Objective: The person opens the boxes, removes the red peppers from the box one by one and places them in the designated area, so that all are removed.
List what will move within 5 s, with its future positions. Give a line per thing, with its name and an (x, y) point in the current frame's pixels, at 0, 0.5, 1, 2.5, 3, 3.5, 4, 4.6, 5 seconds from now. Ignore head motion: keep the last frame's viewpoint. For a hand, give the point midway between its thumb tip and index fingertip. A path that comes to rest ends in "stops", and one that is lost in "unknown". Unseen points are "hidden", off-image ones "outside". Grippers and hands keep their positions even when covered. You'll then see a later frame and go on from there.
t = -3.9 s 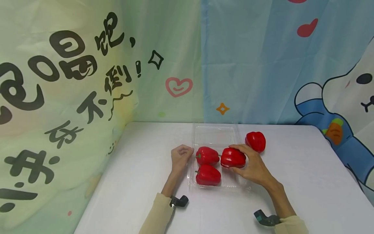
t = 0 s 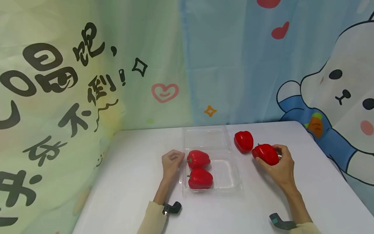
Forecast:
red bell pepper: (266, 155) (269, 153) (270, 152) (265, 140) stops
right hand: (267, 152) (272, 150) (273, 148) (269, 137) (268, 138) (268, 138) (267, 138) (269, 138) (273, 133)

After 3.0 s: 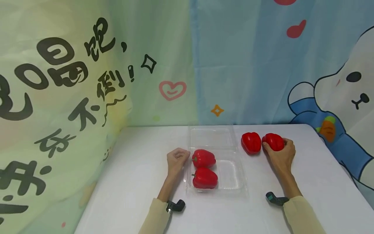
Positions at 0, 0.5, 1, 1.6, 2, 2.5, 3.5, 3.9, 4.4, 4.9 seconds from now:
right hand: (277, 141) (276, 141) (276, 141) (277, 141) (282, 136) (256, 135) (210, 156) (209, 157) (210, 157) (212, 155)

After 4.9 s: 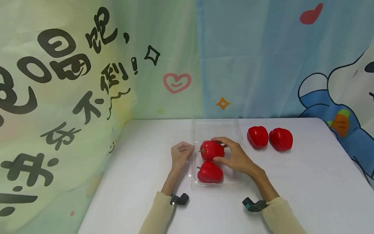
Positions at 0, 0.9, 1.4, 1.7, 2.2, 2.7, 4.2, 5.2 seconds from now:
red bell pepper: (212, 150) (223, 147) (232, 145) (235, 146) (243, 147) (250, 148) (264, 158) (266, 161)
right hand: (217, 150) (227, 144) (237, 143) (240, 144) (249, 145) (256, 145) (270, 153) (272, 157)

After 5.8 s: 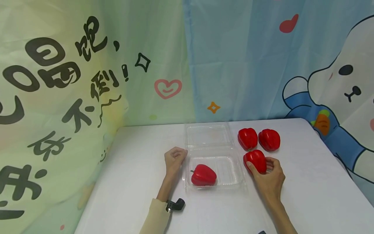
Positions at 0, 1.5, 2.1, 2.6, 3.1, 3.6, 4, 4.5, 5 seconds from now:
right hand: (259, 159) (257, 163) (260, 160) (256, 155) (220, 165) (214, 170) (210, 171) stops

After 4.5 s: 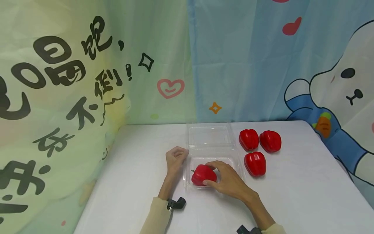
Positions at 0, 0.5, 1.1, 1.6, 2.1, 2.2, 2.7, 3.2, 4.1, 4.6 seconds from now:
red bell pepper: (205, 175) (206, 175) (210, 170) (217, 166) (224, 164) (226, 164) (236, 161) (247, 157) (275, 154) (280, 162)
right hand: (210, 173) (210, 173) (214, 169) (222, 164) (229, 163) (230, 162) (241, 159) (252, 156) (282, 151) (288, 158)

